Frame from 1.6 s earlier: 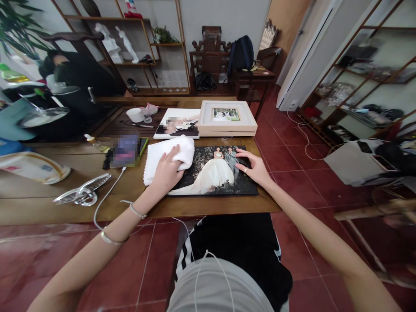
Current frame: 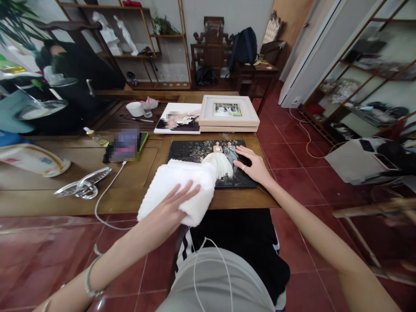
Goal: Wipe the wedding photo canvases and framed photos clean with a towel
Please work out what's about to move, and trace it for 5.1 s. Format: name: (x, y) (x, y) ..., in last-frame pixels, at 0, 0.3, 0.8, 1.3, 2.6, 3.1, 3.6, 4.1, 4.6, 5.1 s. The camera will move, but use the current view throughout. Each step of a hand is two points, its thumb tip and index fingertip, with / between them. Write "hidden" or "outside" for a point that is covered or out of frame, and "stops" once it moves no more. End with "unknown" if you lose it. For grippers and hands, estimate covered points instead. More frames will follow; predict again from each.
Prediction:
white towel: (177, 191) (185, 156) (185, 157) (177, 165) (191, 153) (198, 171) (201, 151) (203, 159) (206, 162) (210, 154)
left hand: (179, 213)/(182, 223) (189, 171)/(195, 175) (192, 171)/(198, 173) (181, 181)/(186, 187) (198, 165)/(202, 167) (204, 188)/(211, 188) (212, 163)/(213, 164) (213, 174)/(217, 172) (216, 178)/(221, 176) (223, 168)/(227, 165)

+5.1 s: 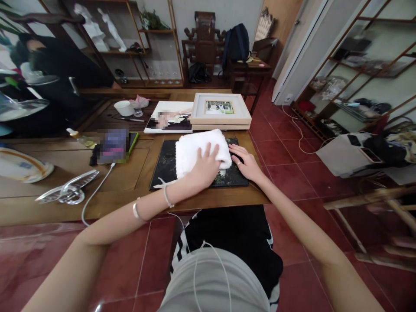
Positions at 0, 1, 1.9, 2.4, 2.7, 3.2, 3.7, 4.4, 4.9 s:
white towel: (202, 153) (222, 136) (205, 143) (215, 180) (187, 167) (170, 152) (168, 152) (167, 141) (162, 163)
left hand: (215, 166)/(220, 163) (238, 140)/(234, 143) (221, 154)/(221, 151) (231, 203)/(234, 197) (198, 182)/(202, 180) (188, 162)/(188, 159) (176, 167)/(183, 169) (173, 153)/(176, 155) (170, 180)/(174, 184)
right hand: (231, 156)/(224, 149) (231, 156)/(225, 150) (236, 151)/(229, 142) (237, 148)/(232, 141) (228, 159)/(226, 145) (228, 159)/(227, 146) (228, 159)/(223, 149) (225, 162)/(223, 149) (225, 162)/(223, 150)

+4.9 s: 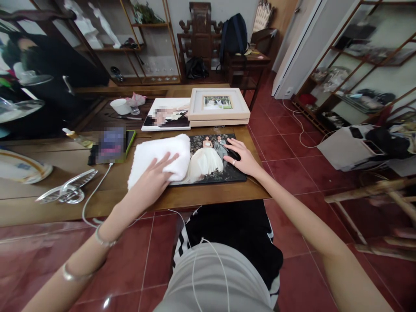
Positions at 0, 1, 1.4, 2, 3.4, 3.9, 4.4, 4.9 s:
white towel: (160, 160) (169, 151) (174, 179) (177, 140) (192, 149) (199, 175) (198, 133) (199, 182)
left hand: (169, 177)/(173, 181) (178, 166)/(184, 169) (177, 197)/(186, 203) (188, 151)/(193, 152) (202, 160)/(208, 159) (205, 194)/(215, 192) (212, 142)/(214, 140) (212, 202)/(216, 201)

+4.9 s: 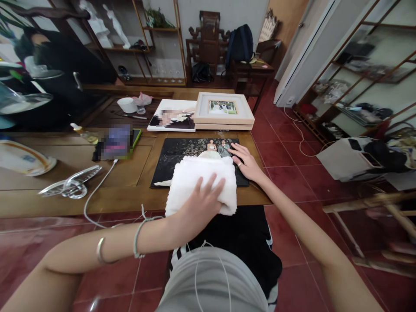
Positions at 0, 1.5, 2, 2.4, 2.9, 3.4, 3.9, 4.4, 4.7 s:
white towel: (202, 185) (199, 182) (209, 147) (212, 184) (201, 142) (199, 163) (196, 158) (192, 154) (187, 189)
left hand: (214, 205)/(217, 204) (209, 203)/(213, 202) (218, 156)/(223, 154) (225, 204)/(227, 204) (214, 152)/(215, 152) (209, 177)/(214, 177) (205, 173)/(211, 174) (202, 168)/(207, 168) (193, 212)/(200, 213)
right hand: (231, 157)/(225, 150) (231, 157)/(225, 150) (237, 151)/(232, 142) (239, 149)/(233, 142) (230, 159)/(225, 151) stops

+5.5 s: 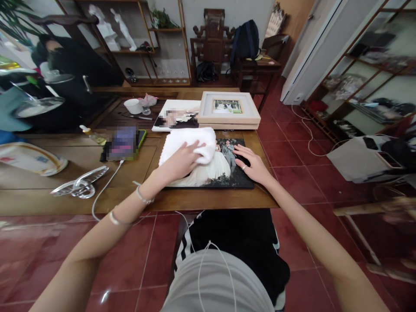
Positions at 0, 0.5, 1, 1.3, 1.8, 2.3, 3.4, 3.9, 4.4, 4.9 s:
white towel: (188, 147) (188, 167) (180, 140) (172, 173) (175, 151) (170, 146) (177, 146) (189, 167) (190, 150) (202, 171)
left hand: (198, 161)/(203, 161) (192, 183)/(200, 188) (189, 151)/(192, 153) (179, 192)/(183, 198) (180, 165)/(182, 170) (177, 161)/(182, 162) (189, 157)/(193, 157) (192, 185)/(199, 188) (202, 165)/(207, 166) (204, 189)/(215, 193)

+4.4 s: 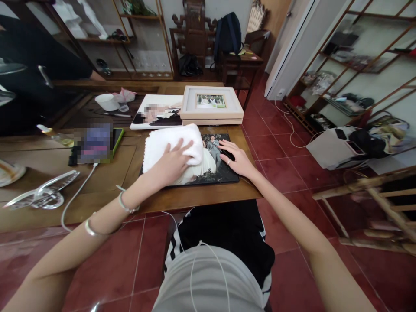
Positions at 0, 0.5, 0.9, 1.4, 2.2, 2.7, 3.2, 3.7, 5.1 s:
white towel: (173, 147) (186, 168) (178, 142) (188, 179) (189, 159) (185, 145) (207, 133) (189, 142) (152, 146)
left hand: (187, 163)/(192, 163) (189, 186)/(201, 189) (194, 153)/(196, 152) (195, 203)/(201, 202) (201, 176)/(206, 174) (201, 156)/(200, 156) (225, 141)/(223, 144) (206, 153)/(208, 149) (159, 162)/(160, 165)
right hand: (219, 155)/(214, 148) (220, 155)/(214, 148) (220, 156)/(215, 148) (220, 156)/(215, 148) (221, 154)/(216, 147) (222, 154)/(215, 147) (222, 154)/(215, 149) (224, 150)/(220, 138) (219, 157)/(214, 149)

